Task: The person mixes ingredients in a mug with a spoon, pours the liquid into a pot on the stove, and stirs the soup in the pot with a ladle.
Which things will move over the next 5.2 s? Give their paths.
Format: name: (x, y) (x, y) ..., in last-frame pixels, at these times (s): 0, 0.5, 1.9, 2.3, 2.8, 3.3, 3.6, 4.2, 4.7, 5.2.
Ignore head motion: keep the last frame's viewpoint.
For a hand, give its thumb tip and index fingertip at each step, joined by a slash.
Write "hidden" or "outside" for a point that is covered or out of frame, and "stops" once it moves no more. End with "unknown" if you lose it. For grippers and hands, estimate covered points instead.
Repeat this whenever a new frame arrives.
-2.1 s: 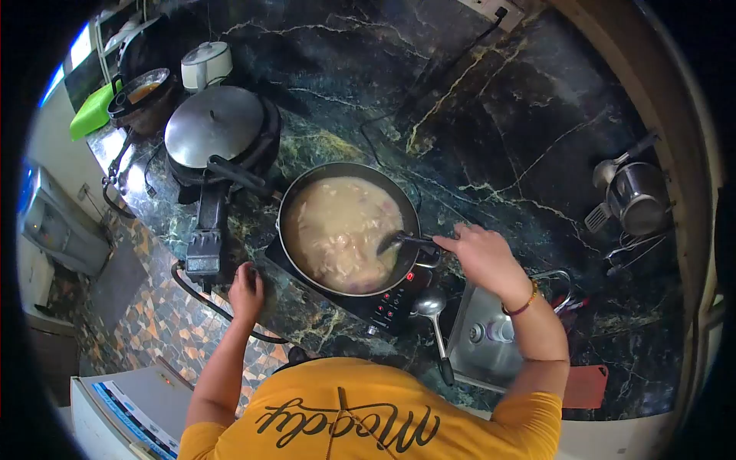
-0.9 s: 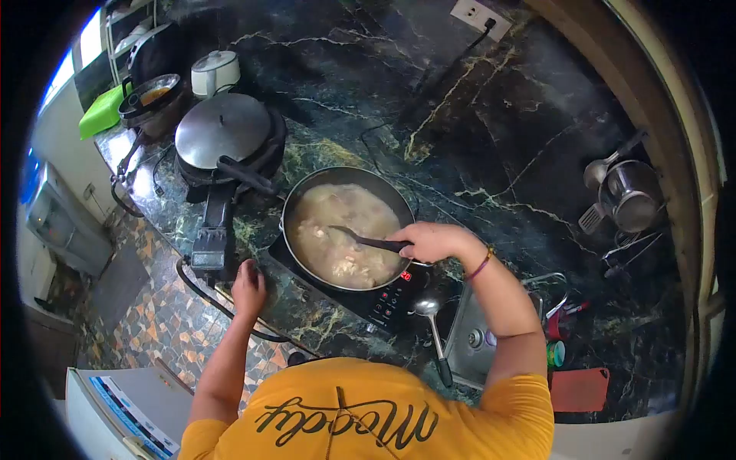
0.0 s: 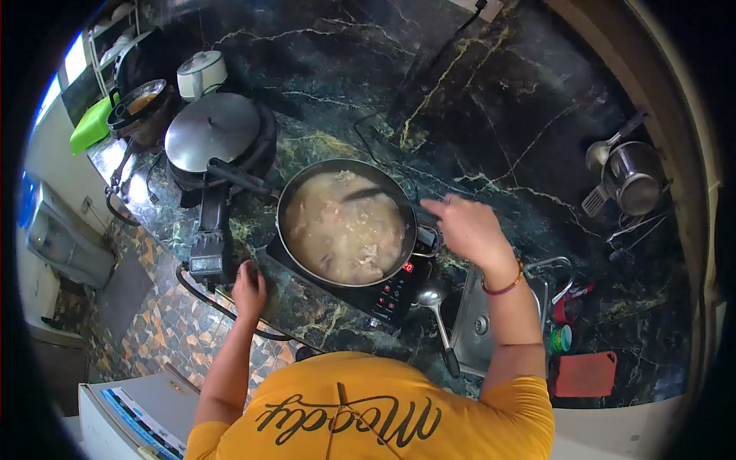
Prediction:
black plastic serving spoon: (399, 197) (404, 195) (419, 283) (467, 226) (415, 210) (417, 201) (420, 178) (468, 169) (483, 176) (500, 191)
right hand: (447, 222)/(430, 204) (440, 228)/(430, 201) (443, 307)/(443, 288) (508, 219)/(501, 225) (448, 182)/(443, 196) (463, 169)/(455, 188) (476, 129)/(465, 149) (519, 58)/(502, 82) (529, 48)/(511, 71) (550, 39)/(522, 49)

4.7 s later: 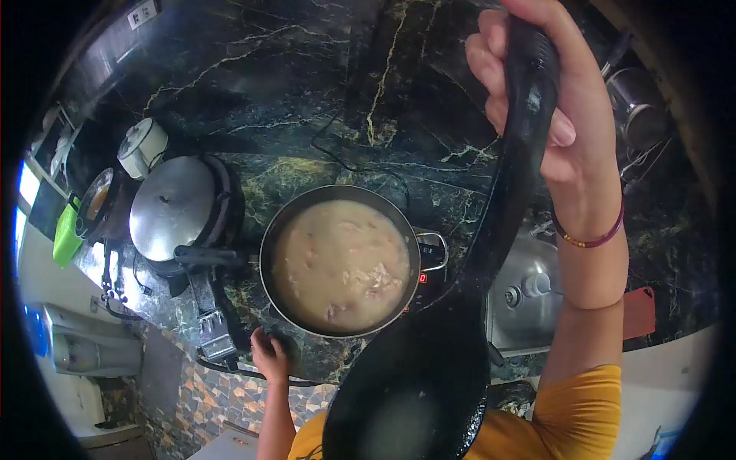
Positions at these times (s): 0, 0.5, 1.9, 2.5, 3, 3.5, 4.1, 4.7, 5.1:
black plastic serving spoon: (492, 242) (522, 256) (447, 227) (417, 249) (388, 269) (385, 251) (395, 246) (440, 313) (418, 299)
right hand: outside/(503, 38) outside (511, 185)/(495, 206) (456, 236)/(447, 236) (408, 258)/(405, 257) (417, 233)/(415, 236) (406, 254)/(409, 243) (494, 336)/(478, 324) (440, 320)/(428, 307)

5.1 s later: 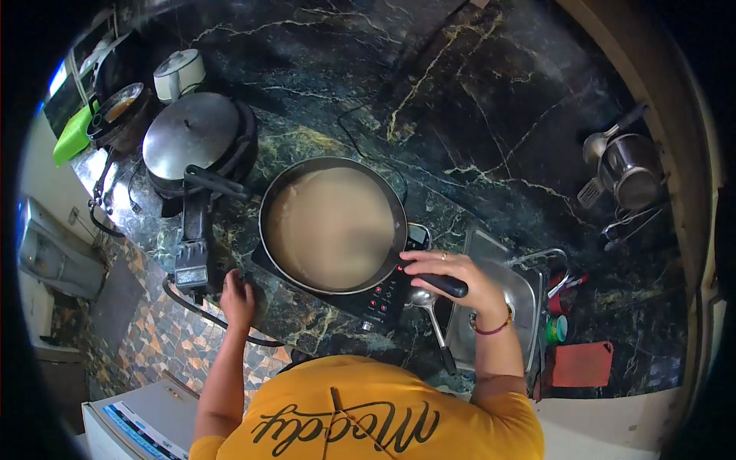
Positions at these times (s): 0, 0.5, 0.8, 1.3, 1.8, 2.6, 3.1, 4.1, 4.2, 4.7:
black plastic serving spoon: (403, 263) (414, 246) (384, 245) (375, 206) (360, 245) (397, 238) (399, 235) (458, 208) (470, 212) (520, 229)
right hand: (417, 289)/(410, 272) (432, 231)/(429, 233) (406, 229)/(403, 231) (391, 243)/(389, 221) (378, 284)/(370, 262) (436, 236)/(432, 232) (445, 211)/(436, 219) (544, 166)/(526, 179) (567, 157)/(548, 166) (619, 138)/(597, 146)

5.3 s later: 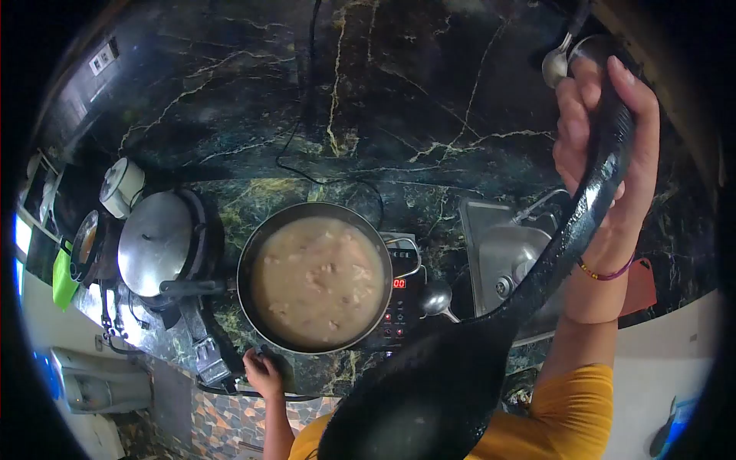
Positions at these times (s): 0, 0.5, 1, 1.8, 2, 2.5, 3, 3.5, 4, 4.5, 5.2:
black plastic serving spoon: (520, 307) (558, 338) (500, 245) (465, 221) (462, 225) (462, 236) (490, 275) (530, 365) (560, 400) (428, 207) (377, 274)
right hand: (619, 64)/(595, 98) (672, 81)/(654, 104) (598, 95)/(570, 112) (568, 153)/(545, 165) (567, 153)/(545, 167) (578, 153)/(553, 165) (632, 136)/(601, 141) (688, 151)/(653, 160) unknown

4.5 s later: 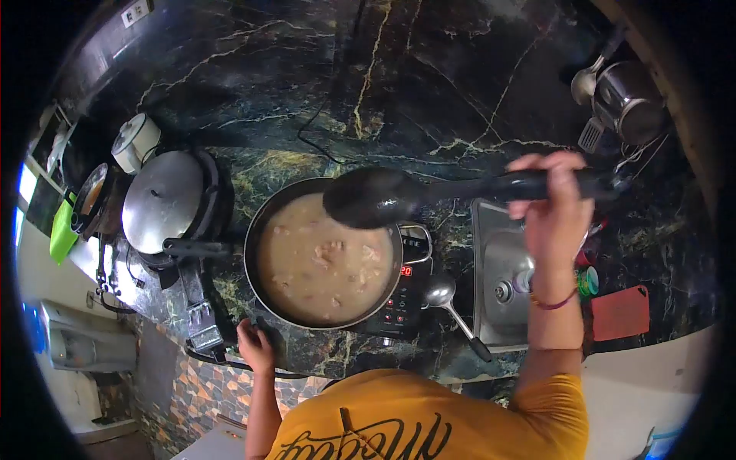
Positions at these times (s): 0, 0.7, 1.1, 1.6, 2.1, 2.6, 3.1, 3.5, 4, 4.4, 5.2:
black plastic serving spoon: (460, 190) (393, 254) (383, 264) (355, 226) (376, 277) (404, 322) (372, 283) (304, 284) (348, 275) (327, 233) (421, 297)
right hand: (560, 170)/(547, 163) (398, 265)/(401, 253) (398, 291)/(398, 272) (372, 252)/(363, 233) (407, 301)/(397, 286) (458, 351)/(428, 341) (425, 325)/(392, 311) (344, 307)/(316, 300) (384, 301)/(367, 288) (345, 251)/(336, 234) (461, 330)/(452, 322)

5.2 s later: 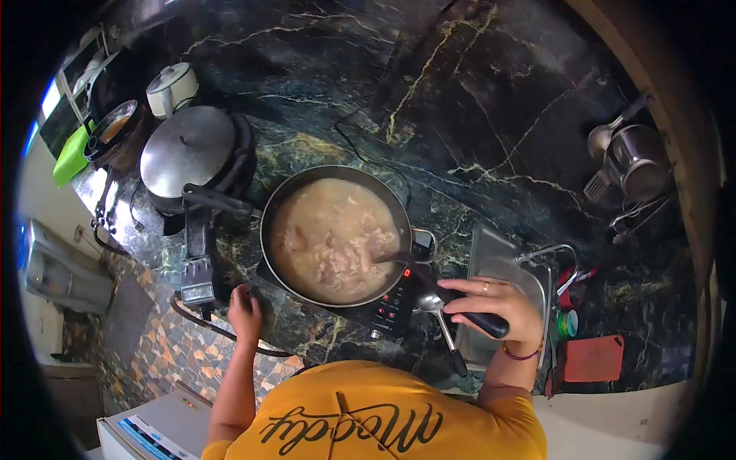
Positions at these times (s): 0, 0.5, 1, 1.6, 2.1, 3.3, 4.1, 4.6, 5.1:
black plastic serving spoon: (431, 284) (408, 250) (397, 267) (409, 252) (405, 252) (485, 218) (488, 213) (506, 263) (523, 285)
right hand: (460, 321)/(455, 311) (421, 286)/(418, 272) (413, 303)/(412, 285) (453, 241)/(449, 240) (432, 244)/(430, 244) (596, 128)/(567, 138) (601, 116)/(570, 125) (615, 125)/(590, 135) (623, 137)/(602, 149)

